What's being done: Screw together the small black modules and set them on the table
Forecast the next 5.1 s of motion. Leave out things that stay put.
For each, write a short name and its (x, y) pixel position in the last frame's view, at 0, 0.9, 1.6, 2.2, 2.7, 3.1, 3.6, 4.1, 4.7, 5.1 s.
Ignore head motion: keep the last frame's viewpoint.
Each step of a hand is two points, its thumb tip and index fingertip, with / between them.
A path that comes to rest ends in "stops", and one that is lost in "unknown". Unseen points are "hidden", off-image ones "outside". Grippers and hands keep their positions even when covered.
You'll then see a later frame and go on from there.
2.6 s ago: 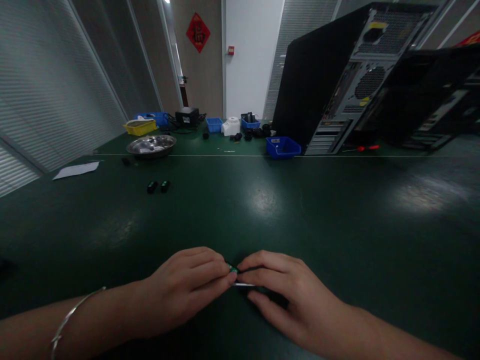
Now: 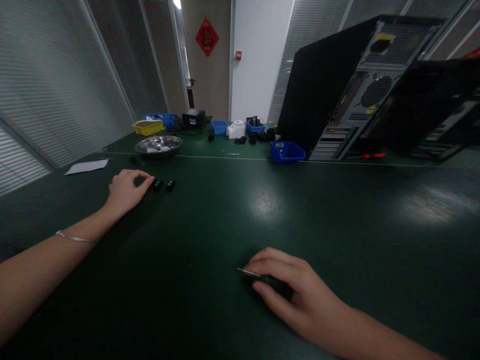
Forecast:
green-handled screwdriver: (270, 282) (276, 263) (268, 276) (268, 281) (268, 276) (268, 273) (269, 273) (267, 279) (267, 281) (265, 285)
small black module: (139, 181) (153, 182) stops
small black module: (157, 186) (228, 253) (226, 267) (228, 272) (227, 271) (225, 276) (227, 268) (229, 271) (229, 271) (228, 277)
small green circuit board: hidden (225, 253) (225, 267) (227, 271) (226, 270) (225, 275) (225, 265) (227, 269) (226, 270) (225, 280)
left hand: (155, 181)/(154, 178) (215, 251)/(220, 252) (219, 272)/(228, 269) (219, 277)/(229, 272) (220, 279)/(235, 265) (210, 253)/(231, 251) (217, 269)/(230, 267) (220, 276)/(234, 270) (219, 277)/(232, 273) (219, 278)/(234, 275)
right hand: (258, 288)/(240, 279) (265, 268)/(256, 258) (263, 281)/(246, 275) (261, 285)/(245, 281) (262, 281)/(243, 274) (263, 275)/(246, 268) (263, 277)/(245, 270) (263, 284)/(243, 278) (262, 285)/(244, 283) (258, 290)/(243, 292)

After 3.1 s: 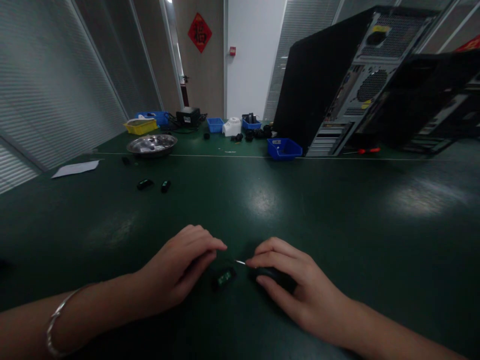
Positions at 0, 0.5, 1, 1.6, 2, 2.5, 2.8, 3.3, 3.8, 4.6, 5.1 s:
green-handled screwdriver: (269, 274) (269, 274) (267, 281) (267, 283) (265, 287) (268, 277) (265, 311) (249, 328) (271, 275) (266, 288) (264, 298)
small black module: (223, 279) (225, 270) (228, 274) (228, 274) (226, 280) (227, 273) (230, 284) (235, 290) (236, 291) (238, 298) (239, 302)
small green circuit board: (223, 278) (223, 268) (226, 272) (225, 273) (223, 283) (233, 311) (233, 311) (239, 294) (244, 278) (240, 293) (240, 300)
left hand: (207, 255)/(229, 253) (216, 272)/(229, 269) (218, 279)/(232, 273) (218, 280)/(230, 275) (217, 281)/(232, 278) (217, 277)/(232, 273) (224, 292)/(238, 280) (223, 300)/(248, 278) (224, 290)/(241, 283) (222, 293)/(239, 266) (226, 295)/(245, 259)
right hand: (263, 276)/(245, 271) (263, 278)/(245, 273) (263, 286)/(242, 280) (262, 287)/(244, 286) (258, 292)/(242, 295) (261, 285)/(240, 265) (246, 322)/(237, 308) (245, 331)/(243, 330) (254, 279)/(244, 281) (247, 303)/(236, 296) (254, 316)/(231, 303)

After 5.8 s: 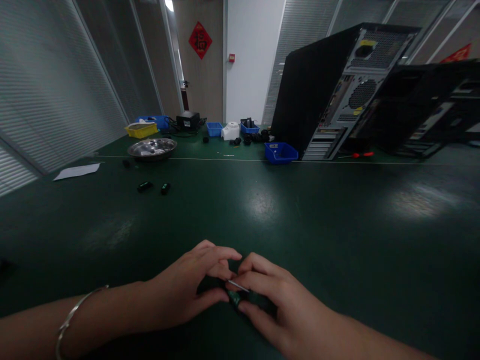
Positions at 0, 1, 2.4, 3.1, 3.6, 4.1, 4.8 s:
green-handled screwdriver: (257, 299) (258, 292) (259, 298) (264, 284) (264, 287) stops
small black module: (235, 299) (234, 298) (235, 301) (164, 180) (152, 186) (155, 185) (158, 184)
left hand: (221, 293)/(241, 260) (218, 295)/(239, 263) (220, 293)/(243, 266) (163, 185)/(161, 178) (154, 189)/(150, 183) (156, 189)/(156, 184) (152, 186)/(150, 178)
right hand: (246, 311)/(227, 305) (245, 307)/(230, 301) (248, 307)/(231, 306) (254, 291)/(238, 282) (253, 295)/(237, 289) stops

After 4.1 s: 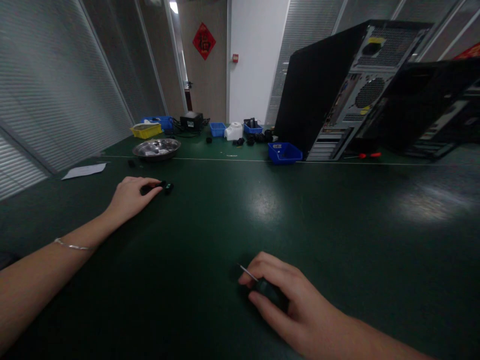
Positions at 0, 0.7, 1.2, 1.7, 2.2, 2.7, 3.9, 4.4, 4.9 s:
green-handled screwdriver: (268, 290) (268, 290) (268, 289) (261, 275) (263, 280) (264, 279) (263, 277) (264, 270) (263, 266)
small black module: (169, 188) (169, 188) (169, 198) (226, 269) (225, 269) (225, 268) (226, 268) (224, 274) (221, 278)
small green circuit board: hidden hidden hidden (224, 267) (224, 267) (224, 267) (224, 267) (224, 275) (221, 277)
left hand: (160, 189)/(160, 184) (156, 186)/(154, 178) (177, 201)/(181, 195) (214, 272)/(228, 254) (215, 271)/(226, 266) (214, 272)/(224, 268) (215, 269)/(224, 266) (216, 289)/(207, 283) (210, 274)/(229, 272)
right hand: (257, 299)/(240, 290) (256, 296)/(239, 290) (257, 297)/(240, 291) (258, 286)/(242, 271) (263, 287)/(246, 283) (265, 288)/(248, 285) (262, 283)/(247, 282) (262, 277)/(246, 268) (260, 268)/(245, 264)

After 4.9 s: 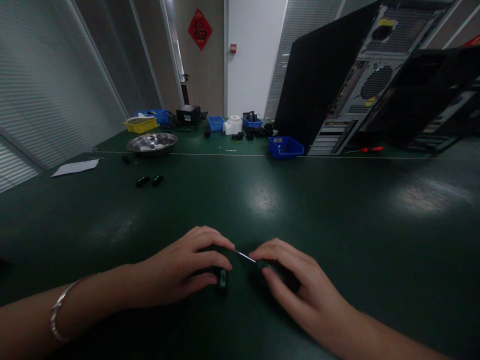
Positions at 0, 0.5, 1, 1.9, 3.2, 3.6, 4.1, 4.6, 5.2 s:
green-handled screwdriver: (269, 268) (268, 278) (267, 280) (269, 276) (271, 279) (270, 283) (270, 277) (272, 267) (269, 285)
small black module: (223, 281) (223, 263) (224, 271) (225, 272) (226, 276) (227, 277) (227, 280) (228, 281) (228, 277)
small green circuit board: (223, 279) (221, 262) (221, 269) (226, 272) (223, 273) (224, 276) (223, 280) (222, 279) (225, 275)
left hand: (210, 276)/(231, 274) (214, 264)/(219, 261) (215, 273)/(221, 269) (211, 263)/(229, 269) (215, 281)/(215, 275) (215, 280)/(216, 273) (216, 284)/(217, 278) (218, 296)/(224, 276) (217, 281)/(222, 276)
right hand: (265, 270)/(249, 266) (264, 281)/(246, 281) (262, 283)/(243, 283) (265, 280)/(247, 279) (267, 279)/(252, 285) (267, 283)/(251, 288) (269, 276)/(249, 279) (270, 266)/(251, 267) (265, 284)/(247, 290)

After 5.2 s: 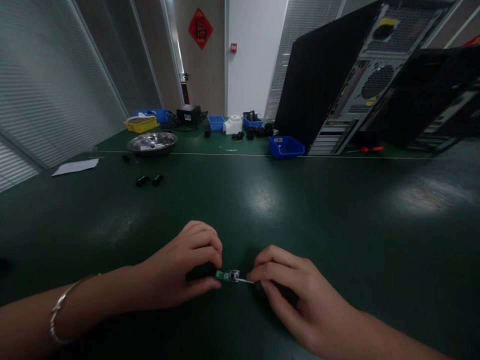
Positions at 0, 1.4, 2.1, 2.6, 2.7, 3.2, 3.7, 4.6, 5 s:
green-handled screwdriver: (269, 285) (272, 275) (270, 280) (273, 301) (273, 305) (279, 319) (279, 285) (268, 301) (268, 299)
small black module: (227, 277) (230, 280) (230, 280) (235, 283) hidden hidden hidden (241, 302) (242, 303)
small green circuit board: (224, 275) (217, 260) (222, 270) (239, 289) (240, 288) (247, 288) (254, 287) (243, 304) (245, 303)
left hand: (217, 281)/(222, 276) (210, 263)/(219, 266) (211, 264)/(218, 272) (233, 296)/(239, 285) (240, 305)/(246, 286) (250, 317)/(256, 299) (234, 300)/(252, 283) (241, 320)/(251, 283) (245, 318)/(252, 287)
right hand: (264, 285)/(247, 290) (267, 271)/(246, 272) (258, 292)/(246, 270) (253, 308)/(238, 283) (255, 312)/(239, 294) (271, 320)/(250, 316) (264, 292)/(255, 287) (258, 316)/(249, 309) (257, 313)/(250, 306)

